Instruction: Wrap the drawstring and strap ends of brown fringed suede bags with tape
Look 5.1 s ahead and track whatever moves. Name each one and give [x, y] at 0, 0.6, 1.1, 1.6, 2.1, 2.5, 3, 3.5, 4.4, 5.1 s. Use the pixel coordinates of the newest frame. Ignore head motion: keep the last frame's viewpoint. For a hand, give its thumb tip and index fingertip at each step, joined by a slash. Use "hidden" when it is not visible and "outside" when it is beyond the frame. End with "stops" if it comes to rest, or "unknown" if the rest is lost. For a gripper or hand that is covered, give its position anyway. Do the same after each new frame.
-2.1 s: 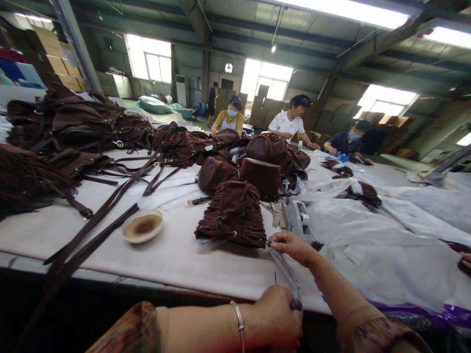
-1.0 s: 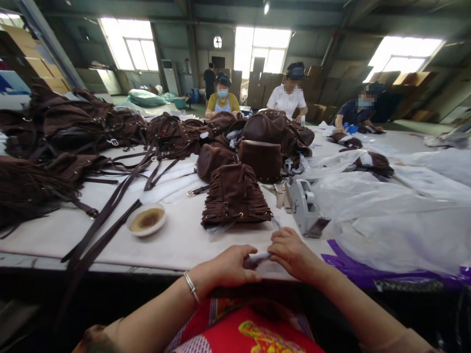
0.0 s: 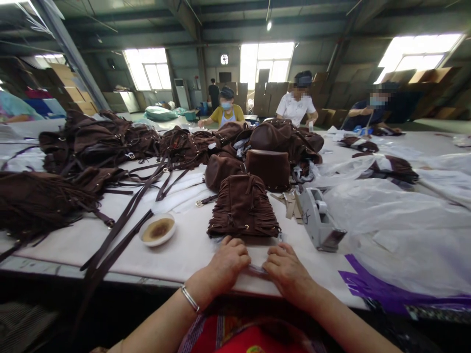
bag strap wrapped in white tissue: [255, 269] [252, 266] [261, 269] [255, 263] [253, 260] [254, 260] [260, 263] [258, 265] [250, 255] hidden
left hand: [245, 268]/[250, 266] [251, 259]/[240, 265] [253, 263]/[252, 268] [249, 256]/[247, 263] [250, 258]/[250, 262] [254, 255]/[249, 261] [257, 268]/[250, 271] [247, 269]/[245, 276] [251, 266]/[256, 264] unknown
right hand: [267, 269]/[265, 274] [263, 275]/[264, 280] [260, 257]/[264, 262] [260, 271]/[263, 265] [260, 268]/[257, 264] [261, 276]/[257, 271] [271, 263]/[271, 264] [265, 267]/[264, 269] [259, 267]/[261, 267] [271, 228]/[267, 229]

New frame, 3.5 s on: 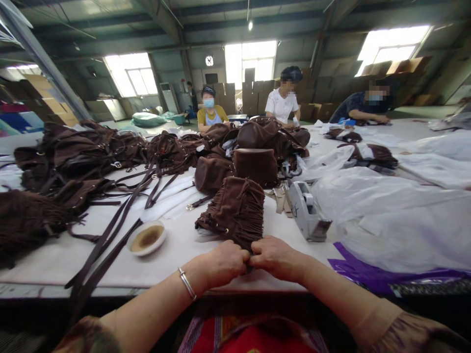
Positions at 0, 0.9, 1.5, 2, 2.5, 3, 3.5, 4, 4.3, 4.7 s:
bag strap wrapped in white tissue: [249, 263] [242, 254] hidden hidden [242, 256] [245, 256] [245, 257] [244, 257] [245, 257] [245, 253]
brown cardboard strip: hidden hidden hidden hidden [284, 232] [278, 232] [290, 246] [278, 235] [283, 255] [275, 259]
left hand: [238, 268]/[237, 275] [242, 265]/[248, 262] unknown
right hand: [255, 264]/[255, 266] [250, 265]/[253, 265] [261, 225]/[257, 227] [274, 189]/[275, 192] [274, 217]/[275, 220] [282, 231]/[278, 228] [280, 234]/[273, 227] [277, 233]/[276, 233] [277, 231]/[278, 233] [266, 329]/[269, 348]

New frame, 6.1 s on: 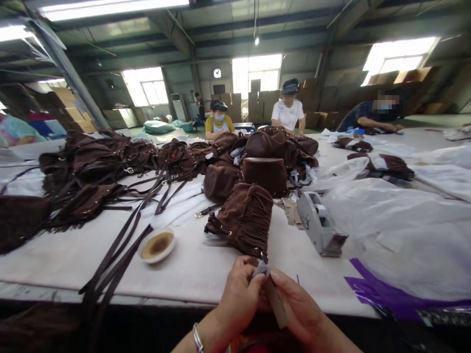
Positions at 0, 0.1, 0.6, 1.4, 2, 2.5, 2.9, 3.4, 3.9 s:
bag strap wrapped in white tissue: [260, 270] [258, 268] [256, 266] [254, 267] [249, 270] [246, 274] [244, 271] stops
brown cardboard strip: [275, 300] [273, 300] [272, 297] [266, 283] [245, 263] hidden hidden hidden hidden
left hand: [261, 275]/[264, 284] [261, 276]/[265, 284] [260, 274]/[262, 278] [257, 270]/[253, 278] [257, 273]/[255, 283] [252, 285]/[258, 284] [254, 280]/[257, 282] [254, 278]/[255, 286] [252, 276]/[256, 287]
right hand: [267, 274]/[259, 273] [265, 271]/[259, 271] [261, 265]/[256, 266] [270, 300]/[261, 272] [257, 274]/[253, 281] [253, 270]/[252, 276] [250, 270]/[249, 279] [252, 267]/[247, 271] [254, 267]/[252, 279]

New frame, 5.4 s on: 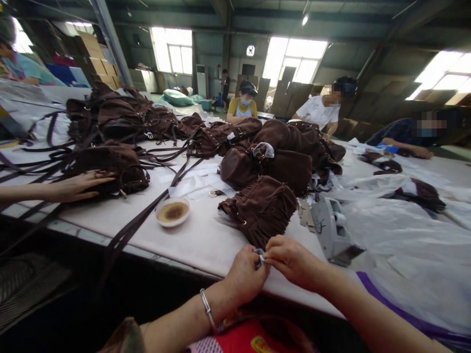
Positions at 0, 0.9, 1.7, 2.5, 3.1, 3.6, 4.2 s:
bag strap wrapped in white tissue: [260, 258] [258, 261] [264, 259] [268, 255] [270, 258] [261, 256] [261, 255]
left hand: [266, 264]/[266, 273] [268, 269]/[268, 274] [273, 269]/[265, 279] [276, 260]/[273, 266] [277, 259]/[269, 271] [270, 263]/[268, 273] [266, 264]/[259, 274]
right hand: [267, 262]/[268, 268] [272, 264]/[263, 266] [278, 275]/[266, 269] [395, 249]/[385, 247] [277, 267]/[273, 263] [268, 259]/[270, 267] [271, 263]/[271, 269]

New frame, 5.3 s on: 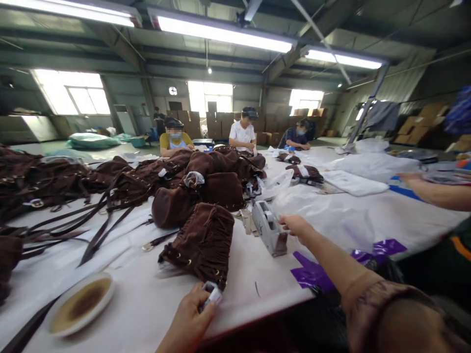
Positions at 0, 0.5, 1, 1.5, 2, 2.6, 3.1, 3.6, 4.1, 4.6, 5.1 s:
brown fringed suede bag: [203, 242] [203, 242] [203, 242] [203, 242] [203, 242] [203, 242] [203, 242] [203, 242] [210, 241] [216, 229] [212, 236]
bag strap wrapped in white tissue: [211, 294] [211, 295] [210, 298] [213, 299] [217, 295] [213, 293] [212, 295] [217, 302] [251, 269] [265, 255] [265, 255]
piece of clear tape: hidden [281, 227] [278, 255] [215, 300] hidden hidden hidden hidden hidden hidden hidden
left hand: [217, 298]/[212, 316] [219, 299]/[215, 315] [216, 300]/[215, 317] [214, 310]/[218, 312] [214, 315]/[220, 302] [215, 299]/[215, 316] [210, 291]/[219, 294] [219, 297]/[223, 315] [164, 275]/[166, 272] [195, 247]/[198, 244] [193, 260]/[196, 254]

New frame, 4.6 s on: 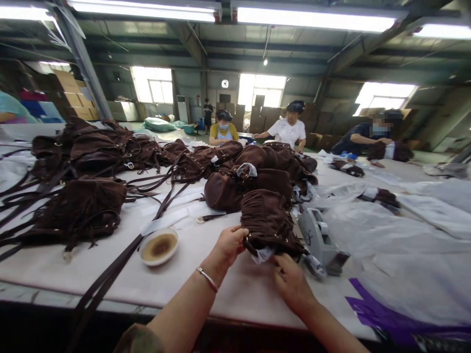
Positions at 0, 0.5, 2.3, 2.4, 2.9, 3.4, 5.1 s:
brown fringed suede bag: [269, 223] [264, 228] [264, 229] [264, 231] [266, 232] [268, 235] hidden
left hand: [251, 233]/[252, 232] [246, 244]/[247, 240] [266, 268]/[267, 277] [263, 269]/[266, 276] [263, 269]/[270, 275] [263, 264]/[273, 278] unknown
right hand: [277, 269]/[269, 262] [280, 248]/[287, 233] [240, 250]/[238, 248] [239, 246]/[238, 245] [241, 248]/[237, 234] [269, 267]/[269, 271] unknown

